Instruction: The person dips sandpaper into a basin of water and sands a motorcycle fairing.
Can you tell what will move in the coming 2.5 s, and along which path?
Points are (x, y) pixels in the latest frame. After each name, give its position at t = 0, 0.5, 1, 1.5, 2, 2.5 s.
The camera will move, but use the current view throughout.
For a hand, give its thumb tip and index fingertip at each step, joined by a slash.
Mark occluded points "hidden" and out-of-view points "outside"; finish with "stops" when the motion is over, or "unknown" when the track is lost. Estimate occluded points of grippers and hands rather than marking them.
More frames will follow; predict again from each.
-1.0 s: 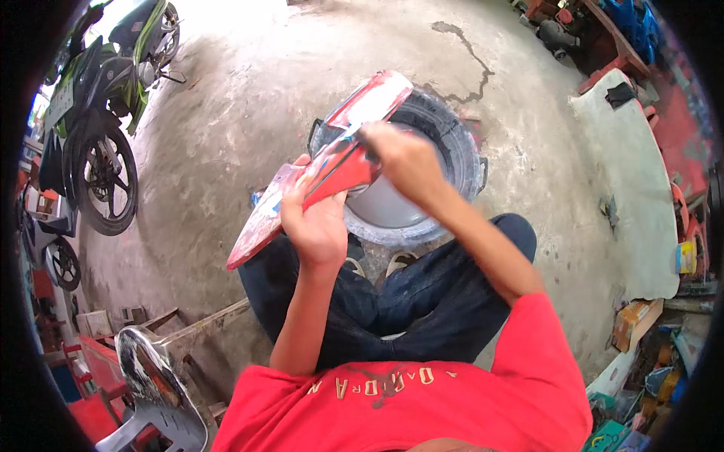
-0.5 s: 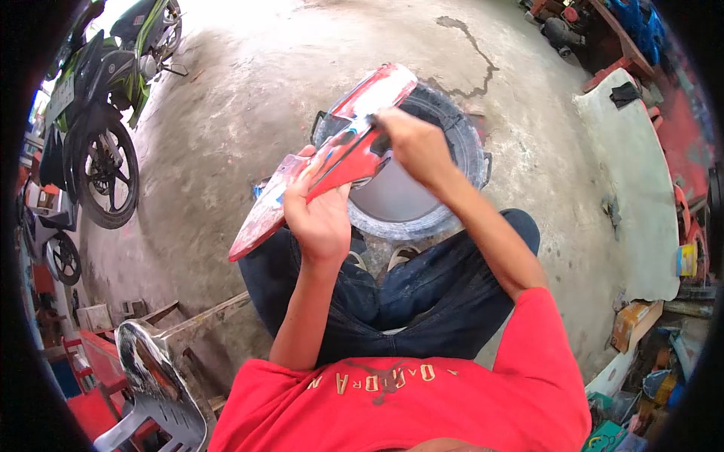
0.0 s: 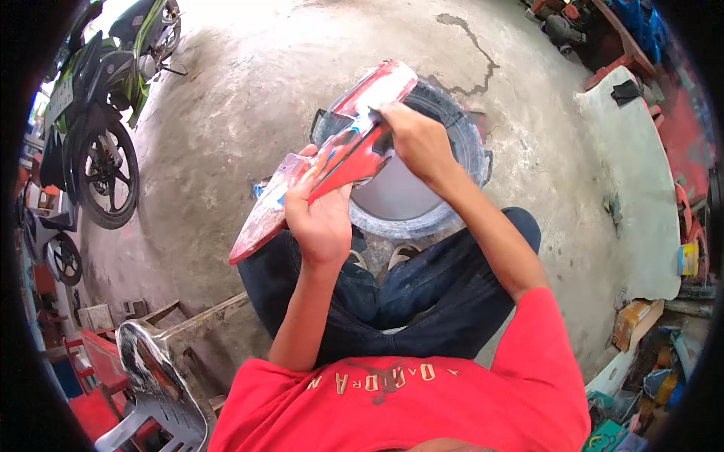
dark gray sandpaper piece: (378, 116) (344, 165) (354, 140) (357, 134) (372, 117) (365, 125)
right hand: (393, 125)/(378, 110) (369, 159)/(343, 142) (373, 144)/(351, 123) (377, 142)/(356, 121) (386, 130)/(376, 118) (384, 140)/(367, 122)

